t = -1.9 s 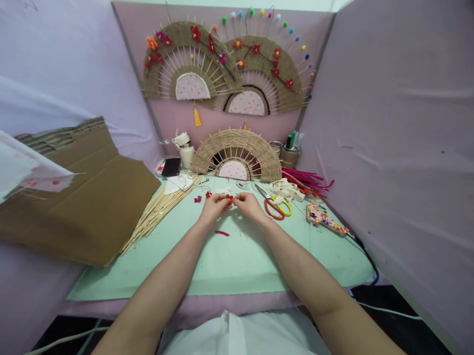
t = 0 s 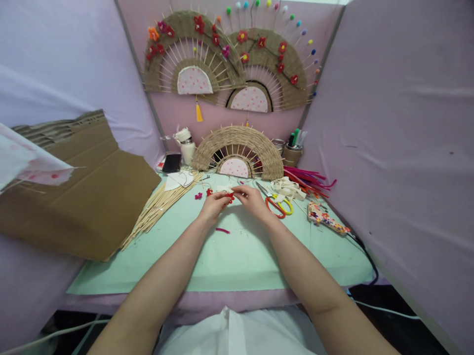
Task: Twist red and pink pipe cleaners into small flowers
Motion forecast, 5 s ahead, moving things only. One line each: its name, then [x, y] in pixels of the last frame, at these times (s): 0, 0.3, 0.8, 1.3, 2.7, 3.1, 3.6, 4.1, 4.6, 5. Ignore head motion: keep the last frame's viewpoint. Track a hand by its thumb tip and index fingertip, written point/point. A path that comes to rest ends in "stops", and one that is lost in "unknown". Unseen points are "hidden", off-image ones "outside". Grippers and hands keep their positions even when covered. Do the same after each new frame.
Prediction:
right hand: [236, 194]/[231, 191] [234, 197]/[229, 197] [232, 199]/[229, 200] [234, 196]/[230, 197] [234, 198]/[231, 197] [234, 199]/[230, 201] [236, 196]/[231, 192] [235, 195]/[232, 191] [232, 200]/[233, 202] [236, 191]/[235, 193]

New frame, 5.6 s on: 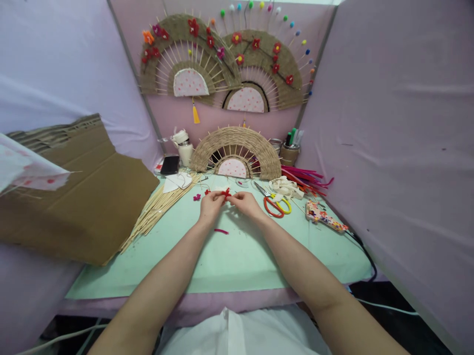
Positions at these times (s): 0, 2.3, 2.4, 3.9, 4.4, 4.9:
red pipe cleaner flower: [226, 195] [220, 213] stops
left hand: [227, 196]/[226, 194] [185, 179]/[192, 185] [182, 180]/[185, 184] unknown
right hand: [228, 197]/[230, 202] [239, 186]/[238, 189] [239, 187]/[237, 189] [228, 186]/[228, 187] [224, 189]/[222, 191] [223, 191]/[224, 193]

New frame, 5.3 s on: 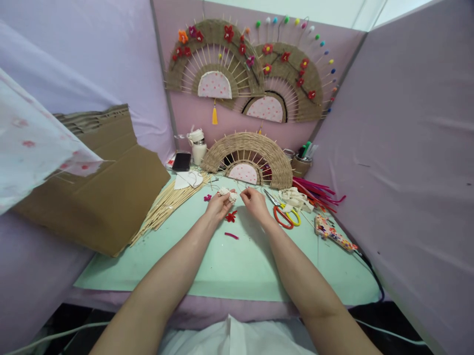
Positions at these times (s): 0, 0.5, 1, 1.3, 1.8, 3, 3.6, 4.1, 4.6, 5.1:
left hand: [231, 194]/[229, 189] [228, 193]/[229, 187] [233, 193]/[234, 188] [233, 193]/[234, 188] [232, 194]/[233, 188] [229, 183]/[228, 184] [239, 189]/[238, 188] [234, 187]/[234, 187] [237, 190]/[237, 191] [240, 197]/[242, 197]
right hand: [243, 194]/[241, 197] [249, 188]/[248, 191] [246, 189]/[244, 192] [244, 191]/[244, 193] [242, 193]/[241, 195] [261, 184]/[258, 186] [244, 190]/[242, 191] [242, 190]/[241, 193] [245, 187]/[240, 188] [239, 193]/[237, 195]

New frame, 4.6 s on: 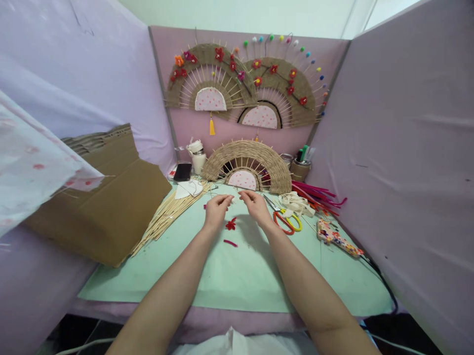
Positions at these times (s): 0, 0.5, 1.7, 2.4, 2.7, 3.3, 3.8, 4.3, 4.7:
left hand: [234, 197]/[234, 198] [237, 204]/[239, 204] [237, 201]/[237, 203] [239, 208]/[239, 210] [238, 204]/[238, 207] [229, 200]/[230, 198] [232, 200]/[232, 200] [238, 205]/[236, 207] [234, 200]/[233, 201]
right hand: [241, 194]/[237, 195] [236, 201]/[234, 202] [237, 200]/[231, 195] [239, 202]/[237, 204] [240, 199]/[238, 202] [239, 196]/[235, 197] [235, 199]/[234, 203] [238, 200]/[238, 203] [236, 199]/[233, 198]

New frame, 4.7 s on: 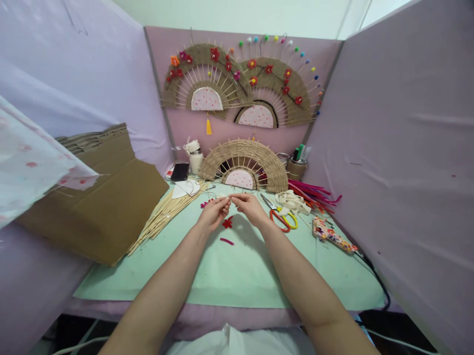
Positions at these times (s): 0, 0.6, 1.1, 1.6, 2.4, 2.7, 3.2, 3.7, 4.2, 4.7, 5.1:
red pipe cleaner flower: [227, 223] [227, 223] [227, 223] [227, 223] [227, 223] [227, 223] [227, 223] [227, 223] [227, 223] [228, 222] [223, 203]
left hand: [230, 199]/[229, 200] [232, 198]/[232, 200] [230, 198]/[231, 200] [235, 202]/[234, 206] [232, 204]/[231, 207] [232, 202]/[231, 202] [233, 203]/[231, 204] [230, 199]/[226, 201] [228, 197]/[225, 199] [229, 226]/[230, 214] [227, 200]/[223, 201]
right hand: [232, 198]/[229, 197] [231, 197]/[229, 196] [232, 196]/[232, 197] [233, 201]/[234, 201] [231, 202]/[231, 201] [234, 199]/[233, 201] [232, 205]/[231, 209] [232, 202]/[232, 206] [230, 201]/[229, 202] [238, 196]/[236, 200] [234, 196]/[233, 199]

